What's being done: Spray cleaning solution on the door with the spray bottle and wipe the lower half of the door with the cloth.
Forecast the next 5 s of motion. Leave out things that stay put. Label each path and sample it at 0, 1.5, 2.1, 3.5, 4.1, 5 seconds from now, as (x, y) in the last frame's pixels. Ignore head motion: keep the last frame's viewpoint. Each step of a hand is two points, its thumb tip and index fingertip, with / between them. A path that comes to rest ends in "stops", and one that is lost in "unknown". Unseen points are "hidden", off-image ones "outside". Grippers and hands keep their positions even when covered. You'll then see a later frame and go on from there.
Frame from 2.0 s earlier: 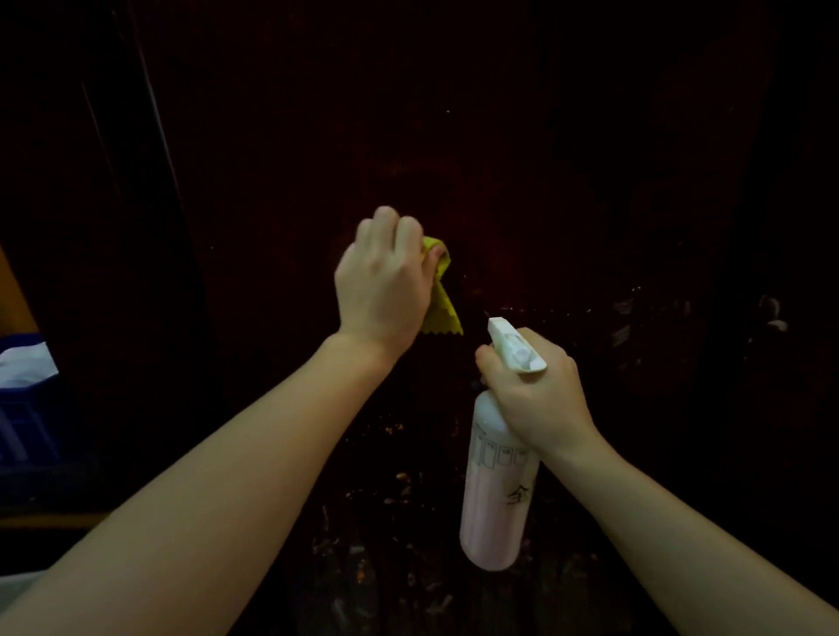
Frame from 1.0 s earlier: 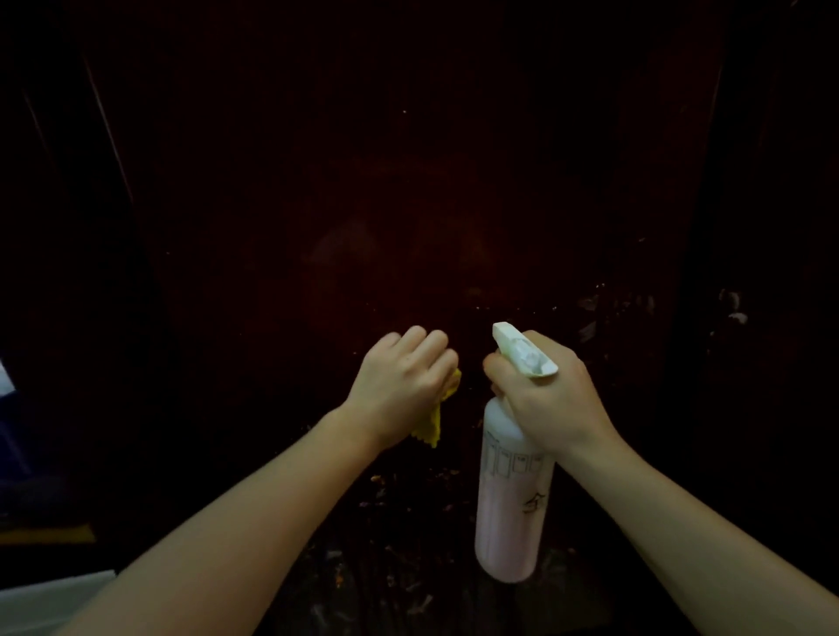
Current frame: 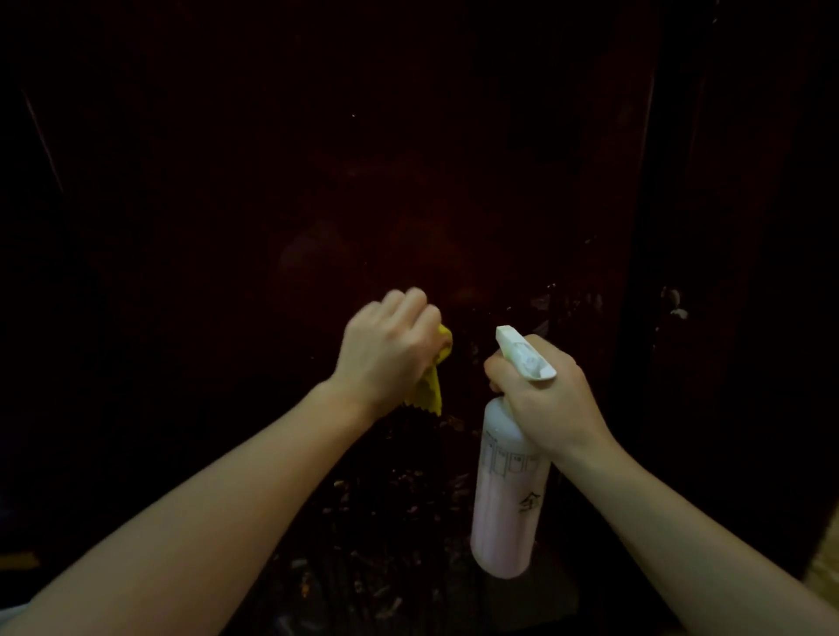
yellow cleaning cloth: (430, 378) (508, 332) (516, 387) (553, 399) (579, 380) (674, 315)
spray bottle with pink liquid: (513, 462) (590, 457) (608, 447) (636, 462) (645, 447) (665, 446)
left hand: (442, 331)/(423, 328) (520, 280)/(501, 272) (541, 340)/(527, 332) (577, 351)/(572, 341) (599, 334)/(591, 318) (706, 262)/(690, 245)
right hand: (487, 361)/(498, 378) (558, 356)/(580, 377) (583, 342)/(596, 363) (611, 360)/(627, 380) (652, 347)/(659, 370) (670, 350)/(677, 374)

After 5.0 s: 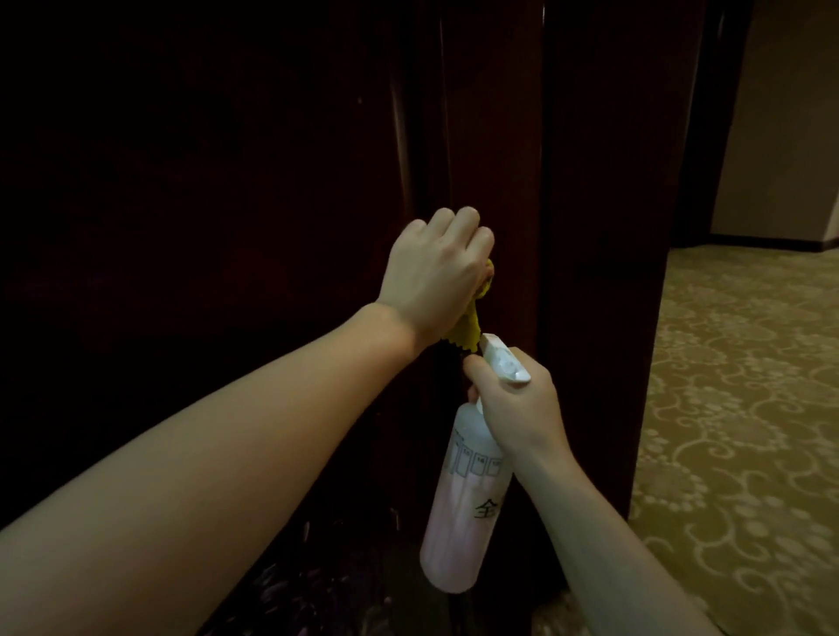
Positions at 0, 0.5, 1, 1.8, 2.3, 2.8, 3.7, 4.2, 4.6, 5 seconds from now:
yellow cleaning cloth: (468, 320) (449, 361) (397, 441) (351, 453) (380, 443) (353, 502) (219, 561) (201, 572) (168, 583) (144, 620)
spray bottle with pink liquid: (476, 472) (489, 493) (466, 511) (429, 585) (429, 563) (395, 610) outside outside outside outside
left hand: (486, 260)/(470, 243) (475, 300)/(471, 294) (424, 372)/(419, 373) (369, 384)/(359, 372) (371, 393)/(365, 380) (361, 423)/(343, 454) (256, 555)/(220, 553) (221, 557)/(210, 601) (207, 571)/(191, 631) (180, 595)/(160, 630)
right hand: (467, 361)/(478, 385) (471, 403)/(484, 413) (444, 423)/(459, 429) (405, 472)/(407, 475) (404, 459)/(420, 476) (364, 502)/(373, 507) (263, 576)/(261, 573) (249, 576)/(252, 579) (215, 583)/(237, 591) (187, 602)/(188, 611)

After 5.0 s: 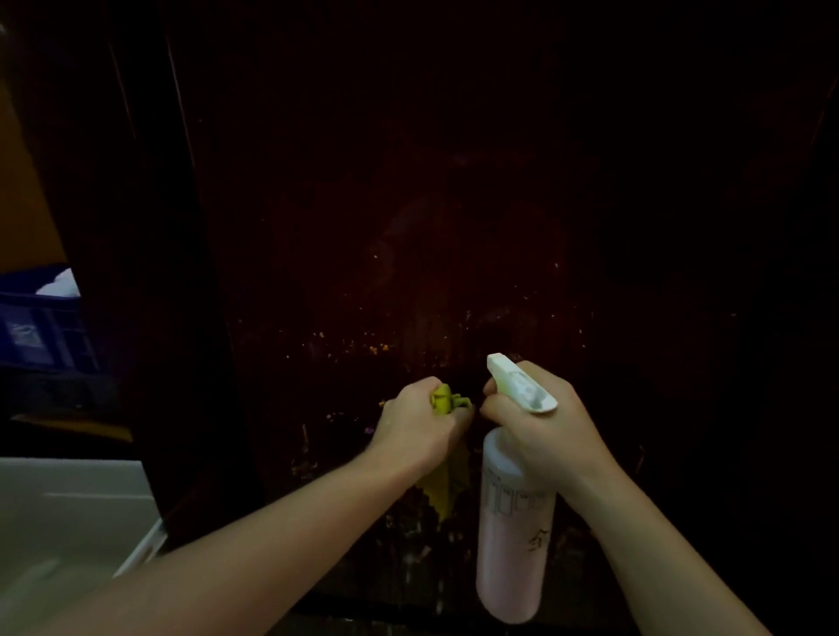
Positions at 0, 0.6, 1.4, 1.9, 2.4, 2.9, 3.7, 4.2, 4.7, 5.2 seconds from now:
yellow cleaning cloth: (446, 403) (372, 400) (325, 384) (309, 392) (323, 401) (339, 401) (310, 386) (248, 324) (299, 365) (381, 383)
spray bottle with pink liquid: (516, 496) (440, 507) (401, 495) (427, 534) (430, 517) (414, 503) (400, 512) (365, 499) (385, 497) (406, 499)
left hand: (467, 402)/(455, 413) (393, 393)/(383, 422) (349, 372)/(338, 393) (336, 382)/(329, 405) (351, 387)/(329, 390) (330, 390)/(336, 404) (303, 387)/(265, 380) (246, 322)/(219, 309) (288, 356)/(269, 344) (366, 391)/(367, 382)
right hand: (484, 401)/(487, 403) (411, 409)/(430, 425) (372, 391)/(379, 408) (389, 428)/(414, 449) (397, 421)/(403, 435) (381, 418)/(386, 423) (377, 415)/(400, 437) (338, 405)/(352, 423) (368, 409)/(374, 421) (386, 404)/(396, 422)

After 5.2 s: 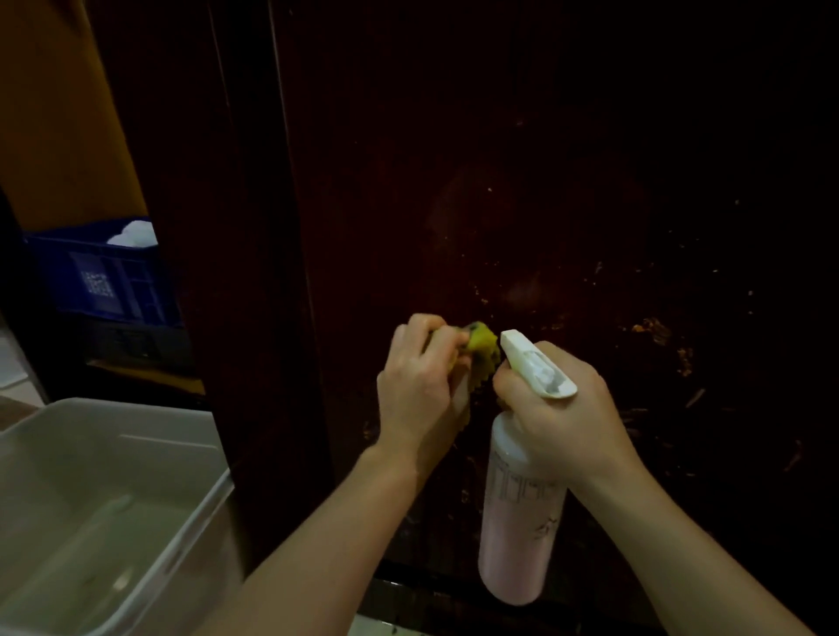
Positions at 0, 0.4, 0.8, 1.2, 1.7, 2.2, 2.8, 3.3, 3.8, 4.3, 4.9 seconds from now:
yellow cleaning cloth: (480, 346) (415, 281) (519, 349) (469, 256) (552, 299) (574, 253) (607, 257) (673, 361) (715, 293) (753, 257) (836, 265)
spray bottle with pink liquid: (524, 483) (518, 460) (558, 477) (573, 466) (613, 460) (654, 472) (694, 463) (776, 501) (783, 495) (835, 506) outside
left hand: (464, 354)/(463, 344) (392, 260)/(382, 257) (527, 357)/(522, 362) (450, 235)/(433, 220) (536, 279)/(532, 269) (559, 238)/(547, 228) (596, 232)/(579, 227) (652, 334)/(640, 325) (693, 272)/(686, 268) (732, 211)/(717, 216) (814, 225)/(812, 215)
right hand: (496, 370)/(511, 391) (498, 356)/(526, 387) (530, 370)/(541, 387) (546, 357)/(553, 373) (591, 351)/(597, 370) (638, 356)/(665, 387) (684, 349)/(687, 365) (748, 366)/(762, 393) (768, 367)/(797, 402) (810, 364)/outside outside

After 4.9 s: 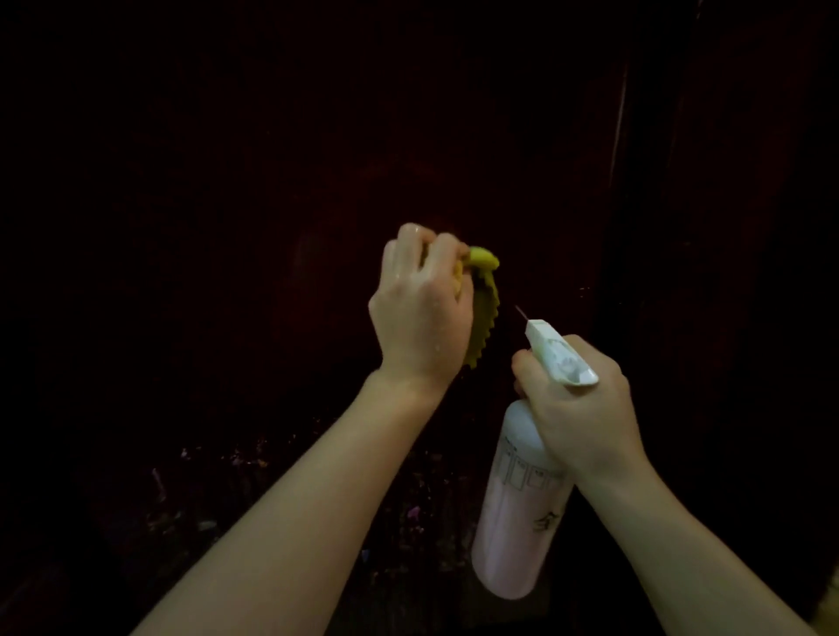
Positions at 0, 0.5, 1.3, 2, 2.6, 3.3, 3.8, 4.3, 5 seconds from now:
yellow cleaning cloth: (481, 294) (533, 340) (483, 401) (404, 424) (193, 484) (134, 505) (118, 517) (139, 519) (227, 513)
spray bottle with pink liquid: (530, 469) (561, 458) (546, 506) (458, 522) (325, 563) (250, 616) outside outside (252, 627)
left hand: (462, 265)/(457, 259) (516, 325)/(512, 331) (471, 387)/(463, 387) (385, 407)/(379, 403) (152, 464)/(147, 452) (86, 490)/(75, 470) (73, 511)/(59, 489) (95, 505)/(87, 486) (209, 498)/(207, 505)
right hand: (516, 353)/(534, 385) (557, 346)/(573, 377) (516, 398)/(519, 403) (426, 426)/(427, 428) (282, 471)/(299, 482) (215, 513)/(232, 528) (170, 538)/(191, 547) (139, 568)/(172, 566) (201, 532)/(228, 534)

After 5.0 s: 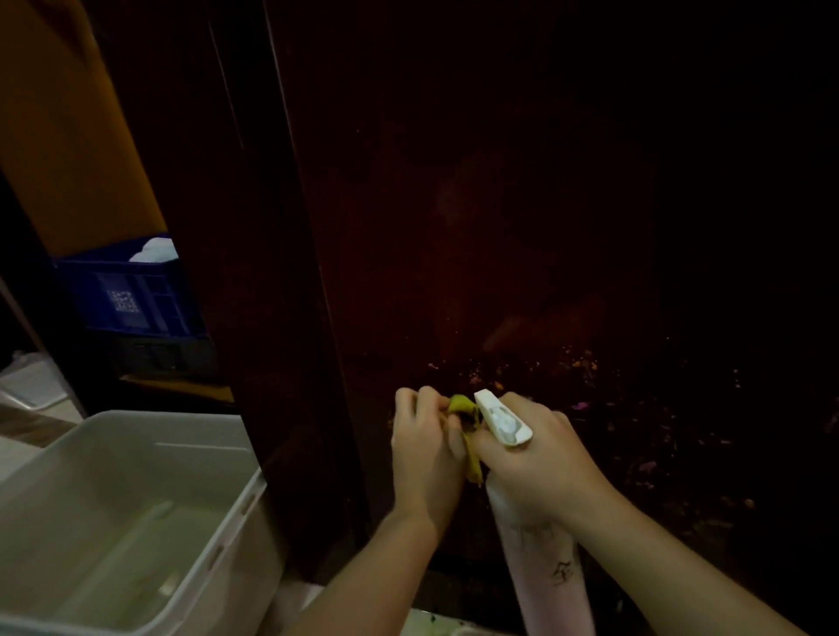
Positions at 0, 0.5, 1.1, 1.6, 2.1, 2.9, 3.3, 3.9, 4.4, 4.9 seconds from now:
yellow cleaning cloth: (467, 425) (421, 356) (427, 352) (481, 380) (454, 357) (517, 415) (521, 370) (555, 342) (619, 430) (650, 399)
spray bottle with pink liquid: (532, 532) (512, 523) (524, 524) (539, 517) (543, 525) (611, 545) (626, 533) (669, 544) (729, 564) (753, 540)
left hand: (448, 409)/(453, 414) (403, 338)/(398, 336) (410, 326)/(399, 321) (467, 371)/(466, 372) (431, 327)/(431, 319) (508, 398)/(507, 393) (504, 343)/(498, 339) (536, 310)/(529, 305) (611, 409)/(604, 409) (626, 369)/(625, 370)
right hand: (475, 436)/(493, 443) (455, 425)/(468, 435) (473, 416)/(492, 436) (496, 422)/(512, 435) (502, 427)/(508, 434) (567, 431)/(590, 454) (580, 423)/(605, 444) (614, 429)/(651, 455) (659, 441)/(687, 464) (694, 420)/(723, 444)

